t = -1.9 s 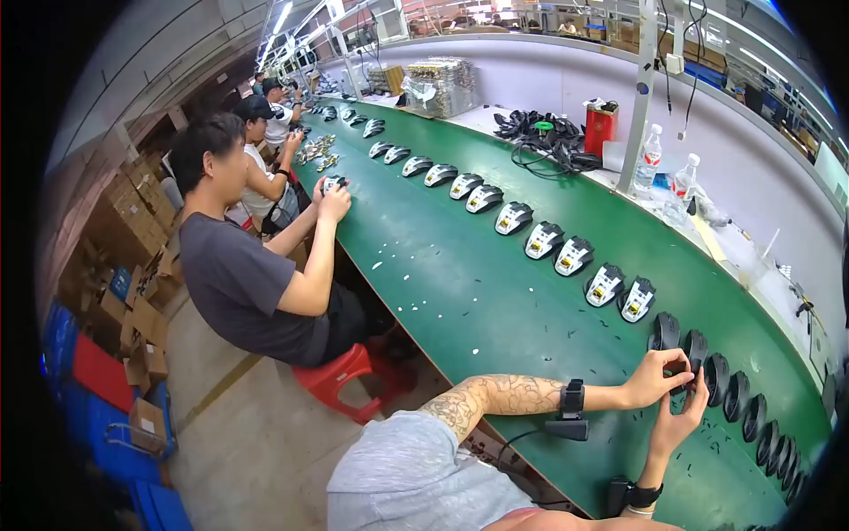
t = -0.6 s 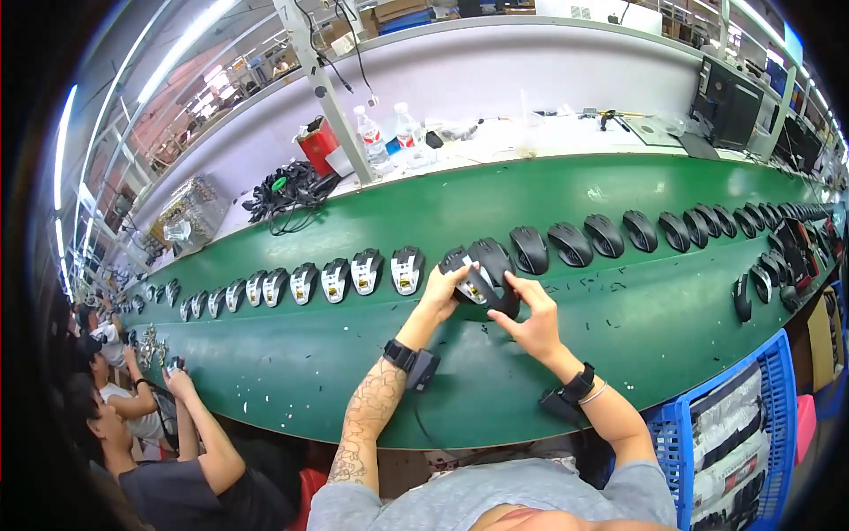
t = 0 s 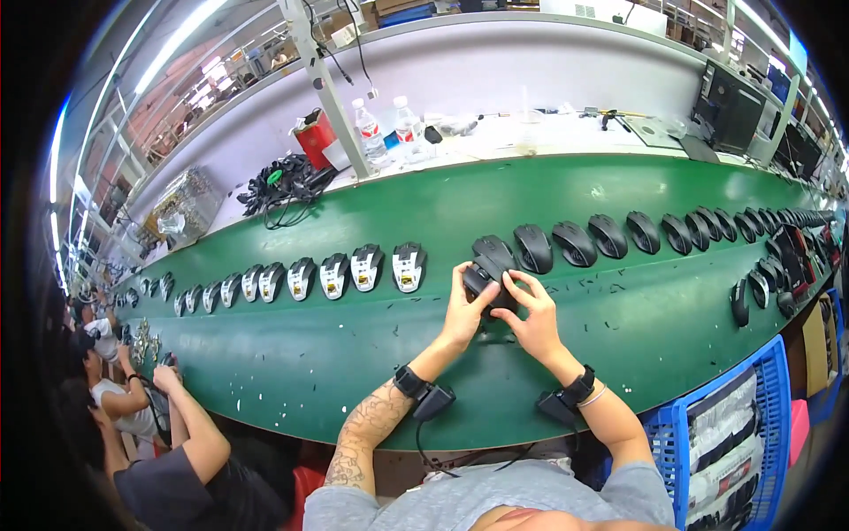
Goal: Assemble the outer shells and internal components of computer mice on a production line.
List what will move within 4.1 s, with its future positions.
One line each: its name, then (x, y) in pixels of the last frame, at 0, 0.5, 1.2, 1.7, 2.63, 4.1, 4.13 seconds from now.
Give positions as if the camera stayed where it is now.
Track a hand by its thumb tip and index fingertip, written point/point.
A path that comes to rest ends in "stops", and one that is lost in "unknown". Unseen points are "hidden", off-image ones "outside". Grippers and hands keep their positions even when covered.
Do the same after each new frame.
computer mouse body: (487, 288) (479, 284) (487, 289) (489, 285) (482, 253) (505, 245) (505, 245)
left hand: (487, 280)/(477, 266) (490, 288)/(467, 262) (455, 266)/(481, 273) (468, 273)/(480, 277) (476, 249)/(472, 232) (454, 245)/(456, 240) (455, 245)/(457, 240)
right hand: (495, 315)/(505, 276) (517, 292)/(507, 296) (520, 284)/(514, 295) (522, 281)/(518, 286) outside outside outside

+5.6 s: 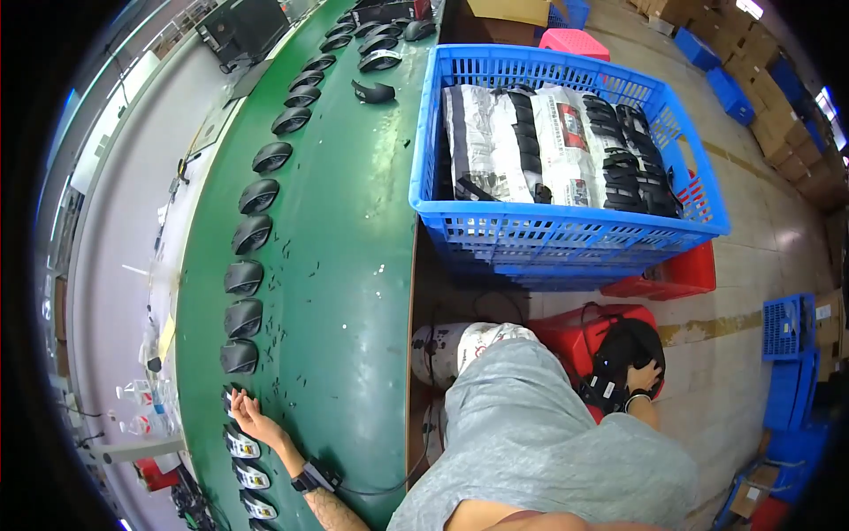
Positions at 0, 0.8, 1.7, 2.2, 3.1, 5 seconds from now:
stack of black mouse shells: (621, 170) (621, 170) (621, 170) (621, 169) (626, 157) (549, 63)
left hand: (243, 401)/(242, 396) (250, 413)/(234, 408) (250, 410)/(243, 408) (248, 407)/(245, 406) (248, 402)/(246, 402) (266, 389)/(259, 393)
right hand: (632, 368)/(656, 358) (617, 144)/(602, 97) (614, 142)/(617, 112) (624, 175)/(620, 147) (633, 180)/(623, 153) (597, 85)/(550, 56)

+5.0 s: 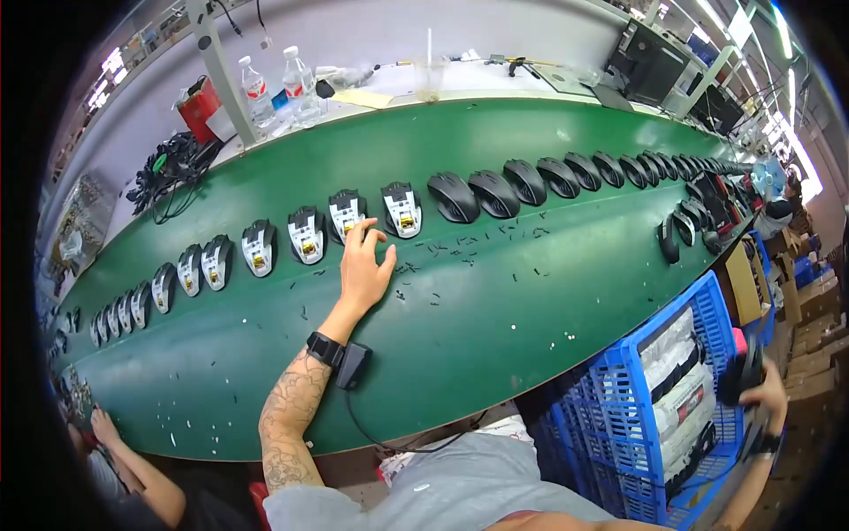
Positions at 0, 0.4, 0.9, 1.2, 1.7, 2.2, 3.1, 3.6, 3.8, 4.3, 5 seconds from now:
computer mouse body: (402, 210) (402, 210) (402, 210) (402, 210) (402, 210) (402, 210) (402, 210) (402, 210) (402, 210) (429, 191) (417, 220)
stack of black mouse shells: (740, 377) (623, 246) (599, 242) (599, 241) (606, 253) stops
black mouse top shell: hidden hidden hidden hidden (568, 241) (540, 248) (496, 273) (408, 254) (423, 216) (471, 206) (426, 223)
left hand: (389, 251)/(380, 244) (393, 254)/(383, 246) (387, 256)/(379, 250) (389, 257)/(381, 249) (390, 258)/(381, 247) (398, 266)/(389, 251) (418, 273)/(426, 265) (382, 240)/(406, 257) (396, 196)/(401, 210) (440, 212)/(411, 172) (401, 215)/(404, 206)
right hand: (736, 414)/(741, 371) (638, 270)/(632, 233) (614, 276)/(609, 209) (583, 271)/(590, 230) (571, 264)/(570, 232) (545, 268)/(556, 260) (512, 270)/(516, 273) (407, 282)/(408, 230) (420, 248)/(434, 197) (461, 219)/(473, 195) (421, 245)/(443, 208)

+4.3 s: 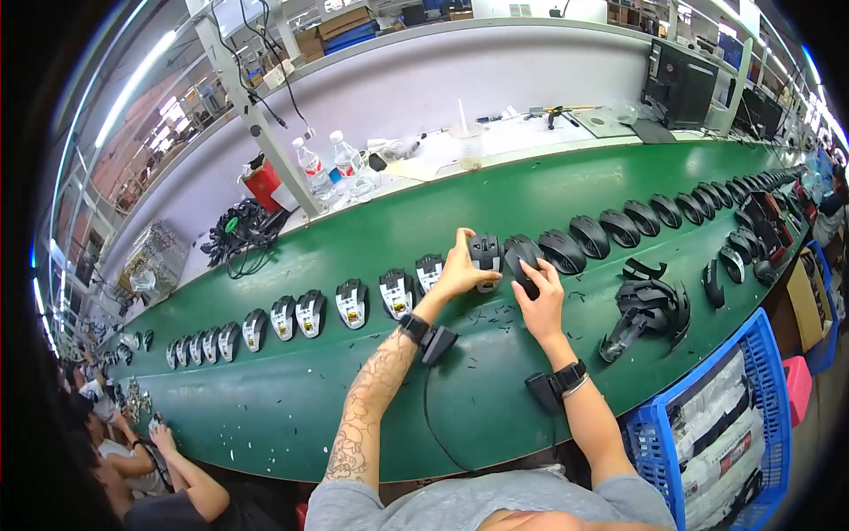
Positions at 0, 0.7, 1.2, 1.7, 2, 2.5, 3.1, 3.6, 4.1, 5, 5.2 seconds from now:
computer mouse body: (486, 258) (469, 287) (455, 284) (498, 271) stops
computer mouse body: (431, 272) (431, 272) (431, 272) (431, 272) (431, 272) (431, 272) (431, 272) (431, 272) (456, 275) (458, 298) (452, 296)
black mouse top shell: (523, 272) (482, 290) (462, 285) (495, 270) hidden hidden hidden hidden hidden hidden hidden
black mouse top shell: hidden hidden hidden hidden (627, 329) (604, 328) (497, 298) (496, 283) (499, 290) (472, 294) (463, 292)
left hand: (497, 276)/(470, 239) (461, 283)/(464, 273) (471, 293)/(451, 269) (472, 247)/(472, 249) (508, 254)/(491, 234) (525, 271)/(502, 238) (480, 285)/(489, 295) (471, 256)/(445, 239) (471, 271)/(452, 255) (481, 300)/(456, 280) (470, 295)/(444, 275)
right hand: (514, 285)/(524, 261) (477, 311)/(496, 277) (498, 292)/(488, 291) (508, 286)/(512, 280) (582, 347)/(598, 319) (611, 325)/(608, 316) (499, 323)/(505, 274) (497, 300)/(499, 267) (492, 308)/(503, 270) (479, 320)/(486, 285) (490, 301)/(487, 290)

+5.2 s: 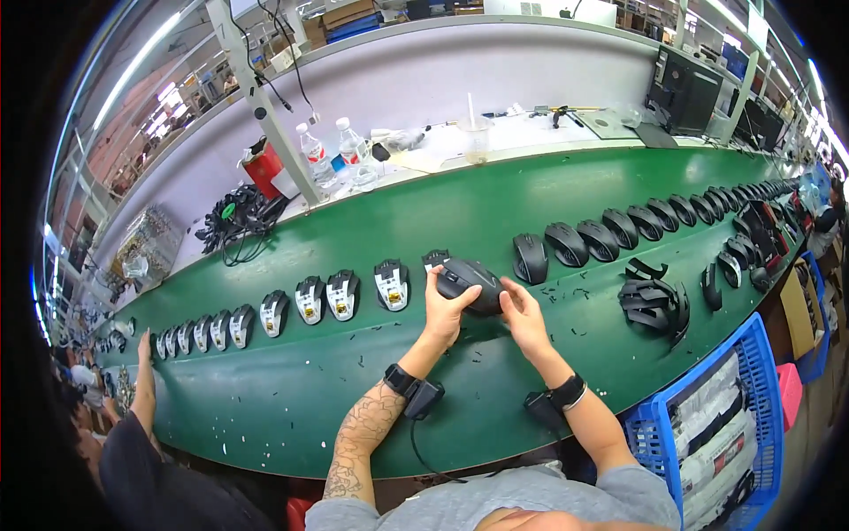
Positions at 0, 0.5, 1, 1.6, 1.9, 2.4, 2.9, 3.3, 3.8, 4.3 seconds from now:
computer mouse body: (470, 287) (480, 290) (502, 265) (490, 262) (501, 256) stops
computer mouse body: (435, 263) (435, 263) (435, 263) (435, 263) (435, 263) (435, 263) (435, 263) (465, 267) (513, 281) (468, 296)
black mouse top shell: hidden hidden hidden (643, 272) (579, 277) (501, 267) (514, 267) (494, 278) (499, 281) (496, 265)
left hand: (480, 288)/(453, 267) (456, 277)/(470, 273) (485, 252)/(492, 254) (486, 261)/(463, 238) (535, 273)/(531, 265) (480, 256)/(491, 255) (455, 272)/(423, 238) (466, 270)/(451, 247) (486, 277)/(477, 262) (505, 273)/(474, 246)
right hand: (499, 295)/(496, 284) (510, 288)/(501, 297) (628, 287)/(628, 267) (654, 298)/(654, 271) (575, 294)/(580, 253) (499, 295)/(504, 247) (510, 288)/(512, 258) (487, 302)/(508, 262) (488, 308)/(505, 270) (537, 270)/(518, 269)

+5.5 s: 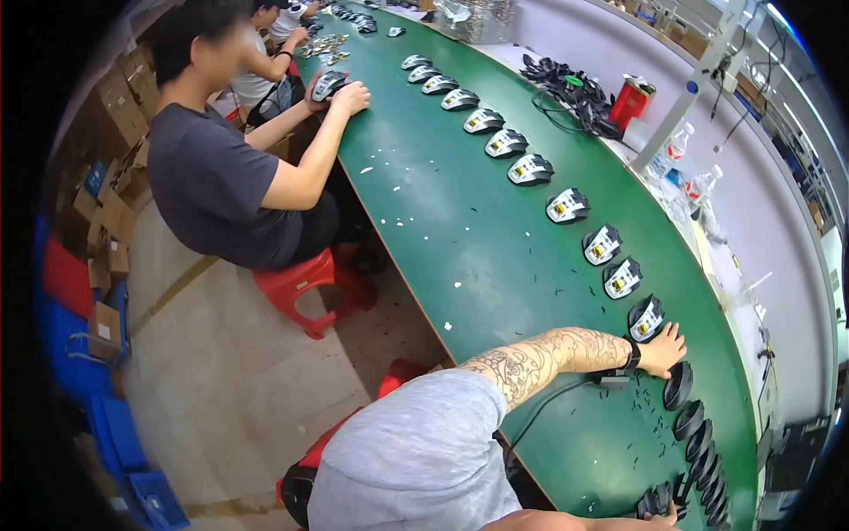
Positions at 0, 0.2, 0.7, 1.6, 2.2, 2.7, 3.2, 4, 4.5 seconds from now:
computer mouse body: (646, 319) (646, 319) (646, 319) (646, 319) (651, 330) (649, 358) (654, 357) (651, 340) (652, 346)
black mouse top shell: hidden (658, 511) (684, 432) (693, 405) (675, 390) (651, 362) (656, 359) (653, 341) hidden
left hand: (665, 382)/(682, 349) (673, 385)/(696, 350) (688, 389)/(693, 373) (665, 337)/(671, 296) (669, 325)/(659, 303) (649, 319)/(654, 335) (657, 354)/(661, 341) (665, 311)/(668, 325) (667, 329)/(664, 335)
right hand: (658, 502)/(666, 490) (655, 527)/(672, 517) (680, 450)/(688, 445) (678, 400)/(700, 404) (660, 389)/(692, 385) (637, 377)/(668, 372) (638, 376)/(668, 368) (661, 364)/(654, 362) (659, 439)/(683, 447)

